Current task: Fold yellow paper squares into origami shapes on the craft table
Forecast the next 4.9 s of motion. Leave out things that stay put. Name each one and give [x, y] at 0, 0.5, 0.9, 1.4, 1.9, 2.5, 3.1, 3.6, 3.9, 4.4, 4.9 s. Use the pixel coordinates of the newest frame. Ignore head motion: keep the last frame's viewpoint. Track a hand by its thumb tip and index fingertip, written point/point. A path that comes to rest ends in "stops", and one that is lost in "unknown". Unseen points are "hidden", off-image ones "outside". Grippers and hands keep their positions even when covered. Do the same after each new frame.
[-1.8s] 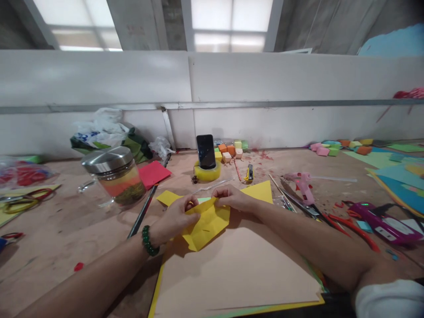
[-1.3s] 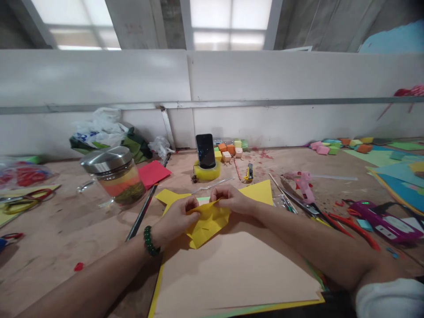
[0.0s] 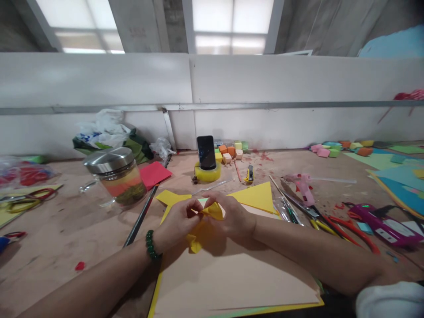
creased yellow origami paper: [205, 226] [207, 228] [204, 214] [204, 210] [201, 208] [203, 210] [201, 212] [205, 221] [205, 224] [200, 212] [202, 213]
left hand: [204, 216]/[203, 215] [204, 217]/[206, 217] [204, 207]/[204, 208] [201, 206]/[202, 202] [197, 202]/[197, 197] [200, 205]/[201, 201] [201, 201]/[201, 206] [199, 215]/[202, 214] [203, 213]/[202, 218] [197, 205]/[206, 201] [200, 206]/[208, 198]
right hand: [208, 217]/[201, 197] [207, 212]/[202, 192] [205, 208]/[204, 196] [208, 206]/[210, 203] [211, 205]/[205, 202] [206, 204]/[210, 200] [206, 209]/[205, 207] [206, 211]/[206, 211] [205, 212]/[205, 209] [210, 209]/[212, 212] [212, 209]/[213, 217]

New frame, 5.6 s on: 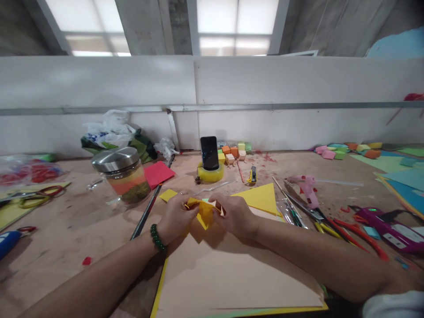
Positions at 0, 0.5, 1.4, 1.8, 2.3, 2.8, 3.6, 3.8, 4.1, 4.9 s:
creased yellow origami paper: [204, 213] [203, 214] [201, 208] [202, 210] [203, 212] [203, 212] [201, 199] [202, 201] [206, 206] [204, 208]
left hand: [198, 205]/[202, 207] [194, 209]/[201, 212] [191, 204]/[198, 201] [191, 207]/[200, 206] [192, 211]/[204, 208] [191, 206]/[200, 204] [190, 199]/[199, 190] [191, 201]/[201, 189] [195, 208]/[207, 193] [195, 209]/[205, 188]
right hand: [215, 208]/[207, 203] [211, 219]/[204, 217] [216, 204]/[204, 202] [208, 218]/[204, 218] [206, 212]/[205, 211] [211, 210]/[208, 212] [214, 209]/[218, 215] [210, 203]/[222, 207] [209, 197]/[219, 202] [208, 204]/[214, 210]

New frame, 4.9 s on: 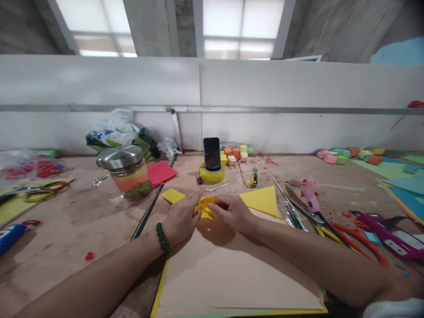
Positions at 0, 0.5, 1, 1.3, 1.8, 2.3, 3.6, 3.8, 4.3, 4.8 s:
creased yellow origami paper: [206, 208] [207, 212] [204, 203] [205, 196] [207, 209] [218, 236] [212, 234] stops
left hand: [196, 208]/[207, 187] [201, 215]/[211, 192] [194, 204]/[201, 182] [189, 199]/[195, 176] [193, 202]/[199, 176] [204, 221]/[213, 184] [203, 218]/[208, 224] [203, 215]/[210, 222] [201, 216]/[207, 222] [203, 218]/[211, 219]
right hand: [210, 204]/[216, 210] [214, 217]/[215, 217] [217, 209]/[217, 213] [218, 197]/[221, 197] [215, 209]/[221, 213] [214, 217]/[210, 218] [212, 209]/[211, 213] [209, 206]/[212, 211] [205, 213]/[212, 212] [211, 214]/[211, 214]

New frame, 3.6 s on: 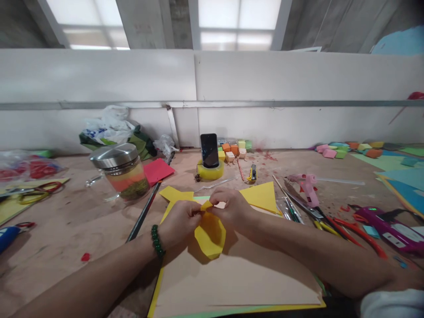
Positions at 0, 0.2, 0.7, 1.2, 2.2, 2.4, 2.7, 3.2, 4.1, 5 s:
creased yellow origami paper: [210, 232] [211, 233] [210, 233] [212, 233] [214, 234] [215, 234] [216, 234] [214, 237] [215, 233] [210, 214]
left hand: [201, 216]/[206, 222] [200, 214]/[208, 220] [198, 214]/[205, 220] [200, 216]/[208, 217] [204, 218]/[213, 193] [203, 216]/[211, 190] [202, 213]/[208, 187] [202, 214]/[205, 186] unknown
right hand: [210, 207]/[209, 211] [206, 204]/[209, 209] [202, 211]/[210, 210] [208, 212]/[208, 212] [204, 212]/[200, 212] [204, 211]/[200, 213] [206, 208]/[202, 213] [204, 213]/[201, 215] [211, 207]/[208, 210] [209, 199]/[214, 202]

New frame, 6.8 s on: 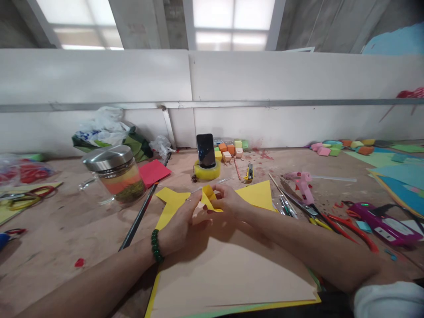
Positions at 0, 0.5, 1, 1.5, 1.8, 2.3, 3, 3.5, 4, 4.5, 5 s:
creased yellow origami paper: [209, 200] [214, 186] [205, 196] [207, 210] [206, 213] [203, 208] [204, 214] stops
left hand: [210, 218]/[213, 202] [214, 219]/[207, 188] [196, 202]/[204, 202] [198, 208]/[208, 207] [195, 210]/[207, 210] [194, 203]/[195, 202] [194, 211]/[197, 209] [193, 207]/[198, 207] [192, 211]/[197, 211] [192, 213]/[196, 215] [190, 212]/[192, 216]
right hand: [208, 206]/[206, 196] [208, 202]/[206, 198] [201, 205]/[199, 202] [206, 204]/[202, 203] [210, 206]/[203, 208] [215, 204]/[210, 204] [214, 206]/[206, 207] [212, 204]/[206, 206] [218, 209]/[208, 214] [216, 210]/[206, 214] [215, 203]/[211, 204]

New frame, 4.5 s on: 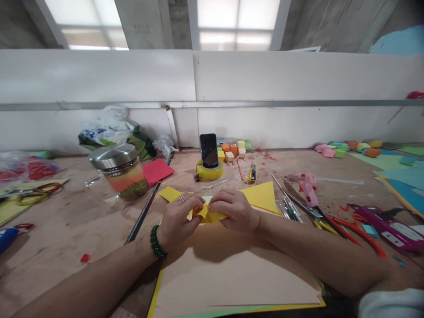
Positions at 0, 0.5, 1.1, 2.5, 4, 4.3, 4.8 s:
right hand: [219, 210]/[209, 213] [218, 202]/[214, 204] [216, 209]/[209, 211] [216, 205]/[210, 214] [217, 204]/[209, 203] [217, 205]/[211, 206] [216, 203]/[211, 207]

